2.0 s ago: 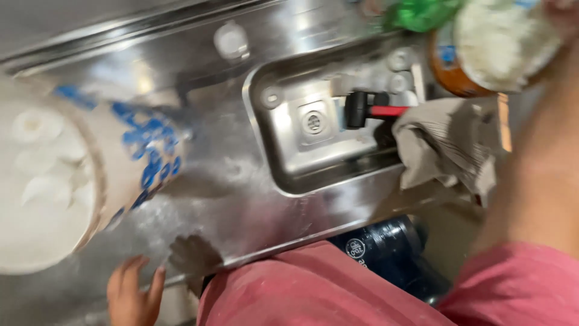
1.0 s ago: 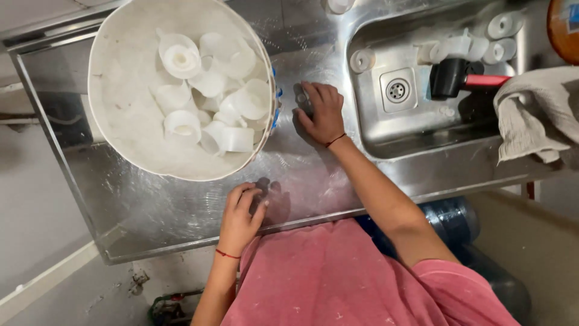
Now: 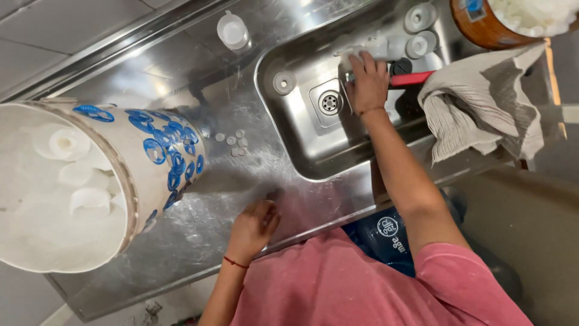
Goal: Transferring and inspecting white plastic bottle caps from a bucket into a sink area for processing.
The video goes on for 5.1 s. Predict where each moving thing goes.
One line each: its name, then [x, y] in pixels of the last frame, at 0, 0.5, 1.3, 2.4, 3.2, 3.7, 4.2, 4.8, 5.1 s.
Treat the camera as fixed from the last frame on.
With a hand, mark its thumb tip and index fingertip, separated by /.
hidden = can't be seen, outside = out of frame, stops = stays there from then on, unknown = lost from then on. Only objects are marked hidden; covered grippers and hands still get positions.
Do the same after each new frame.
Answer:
white plastic bottle cap: [355, 62] [320, 148] [266, 228] [218, 252] hidden hidden hidden hidden hidden
white plastic bottle cap: [377, 47] [377, 47] [377, 47] [377, 47] [377, 47] [377, 47] [377, 47] [333, 118] [275, 188]
small translucent plastic plug: hidden hidden hidden hidden hidden hidden [312, 170] [377, 195] [287, 208]
left hand: [278, 216]/[275, 211] [304, 187]/[288, 155] [263, 253]/[246, 223] [195, 265]/[206, 273] outside [237, 226]/[235, 220] [298, 144]/[295, 136] [324, 118]/[329, 125] [263, 177]/[277, 190]
right hand: [351, 84]/[353, 58] [314, 166]/[325, 129] [252, 180]/[255, 178] [173, 304]/[177, 268] [242, 283]/[244, 265] [238, 152]/[237, 137] [311, 172]/[310, 159] [377, 199]/[379, 188] [289, 211]/[292, 204]

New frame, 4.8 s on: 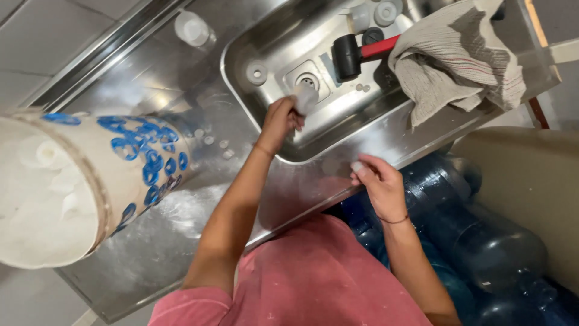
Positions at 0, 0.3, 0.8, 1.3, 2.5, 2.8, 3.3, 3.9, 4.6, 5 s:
white plastic bottle cap: [305, 98] [249, 173] [162, 269] [142, 281] [141, 274] [136, 294] outside outside hidden hidden
white plastic bottle cap: [256, 73] [256, 73] [256, 73] [256, 73] [256, 73] [256, 73] [256, 73] [256, 73] [252, 71] [273, 82]
small translucent plastic plug: [357, 167] [262, 188] hidden hidden [172, 271] hidden hidden hidden hidden hidden
small translucent plastic plug: hidden hidden hidden hidden hidden hidden hidden hidden [324, 181] [361, 160]
left hand: [294, 98]/[302, 105] [239, 163]/[256, 174] [180, 250]/[195, 255] [161, 261]/[175, 267] [162, 239]/[185, 239] [180, 244]/[192, 252] [138, 289]/[156, 291] outside [270, 97]/[261, 80] [278, 81]/[274, 81]
right hand: [357, 170]/[358, 159] [264, 191]/[266, 184] [178, 274]/[163, 246] [171, 275]/[168, 269] [176, 273]/[171, 265] [174, 278]/[187, 248] [149, 292]/[146, 277] [248, 233]/[248, 223] [321, 184]/[324, 172] [363, 160]/[362, 153]

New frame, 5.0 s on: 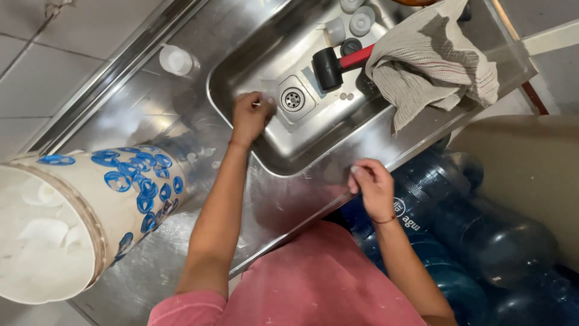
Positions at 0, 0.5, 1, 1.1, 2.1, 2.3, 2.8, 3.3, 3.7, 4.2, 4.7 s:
white plastic bottle cap: [263, 102] [225, 219] [140, 320] outside hidden hidden hidden hidden hidden hidden hidden
white plastic bottle cap: [362, 21] [362, 21] [362, 21] [362, 21] [362, 21] [362, 21] [365, 8] [216, 243] [179, 277] [157, 297] outside
small translucent plastic plug: [355, 169] [230, 229] hidden hidden hidden hidden hidden hidden hidden hidden hidden
small translucent plastic plug: [192, 157] [192, 157] [192, 157] [192, 157] [192, 157] [192, 157] [192, 157] [192, 157] [188, 183] hidden hidden
left hand: [267, 101]/[264, 101] [223, 204]/[232, 206] [156, 285]/[170, 290] [144, 299]/[159, 305] [145, 321]/[140, 313] [232, 280]/[231, 278] [237, 232]/[238, 230] [228, 240]/[222, 236] [185, 264]/[198, 269] [179, 272]/[192, 274] outside/[161, 322]
right hand: [356, 170]/[355, 163] [231, 233]/[235, 224] [154, 314]/[139, 293] [150, 317]/[136, 300] [300, 220]/[302, 204] [329, 110]/[327, 98] [371, 32]/[372, 33] [192, 164]/[193, 164] [191, 184]/[190, 179] [180, 296]/[184, 276] outside/[140, 313]

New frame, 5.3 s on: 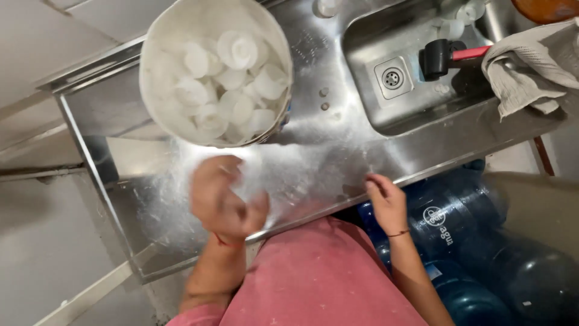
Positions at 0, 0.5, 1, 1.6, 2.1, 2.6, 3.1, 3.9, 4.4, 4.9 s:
white plastic bottle cap: [470, 12] [470, 12] [470, 12] [466, 9] [402, 76] [315, 159] [274, 199] [204, 157] hidden hidden
small translucent plastic plug: [325, 106] hidden hidden [420, 128] [423, 111] hidden hidden hidden hidden hidden
right hand: [367, 184]/[366, 176] [320, 111]/[323, 102] [415, 130]/[408, 134] [419, 132]/[416, 127] [422, 116]/[423, 110] [317, 172]/[331, 138] [261, 218]/[264, 183] [379, 265]/[379, 262] [391, 253]/[374, 254] [474, 124]/[460, 118]

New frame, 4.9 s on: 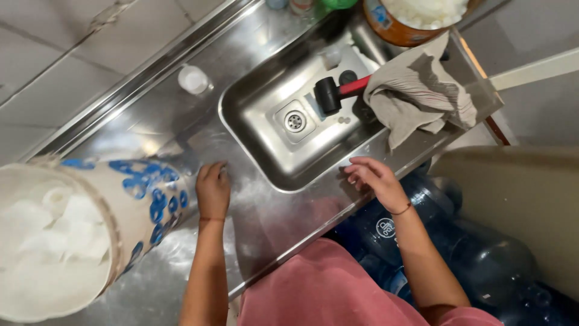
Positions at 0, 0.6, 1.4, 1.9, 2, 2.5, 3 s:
white plastic bottle cap: [330, 58] [330, 58] [330, 58] [309, 60] [293, 96] [230, 185] [177, 267]
pair of small plastic plugs: [344, 120] hidden hidden [341, 147] [333, 145] hidden hidden
left hand: [223, 172]/[225, 163] [297, 169]/[295, 164] [303, 108]/[298, 106] [300, 70]/[308, 69] [276, 91]/[294, 92] [210, 175]/[234, 178] [166, 249]/[186, 255]
right hand: [359, 169]/[350, 159] [334, 120]/[338, 119] [323, 133]/[320, 131] [343, 137]/[334, 136] [334, 139]/[325, 133] [230, 205]/[226, 199] [172, 286]/[158, 260]

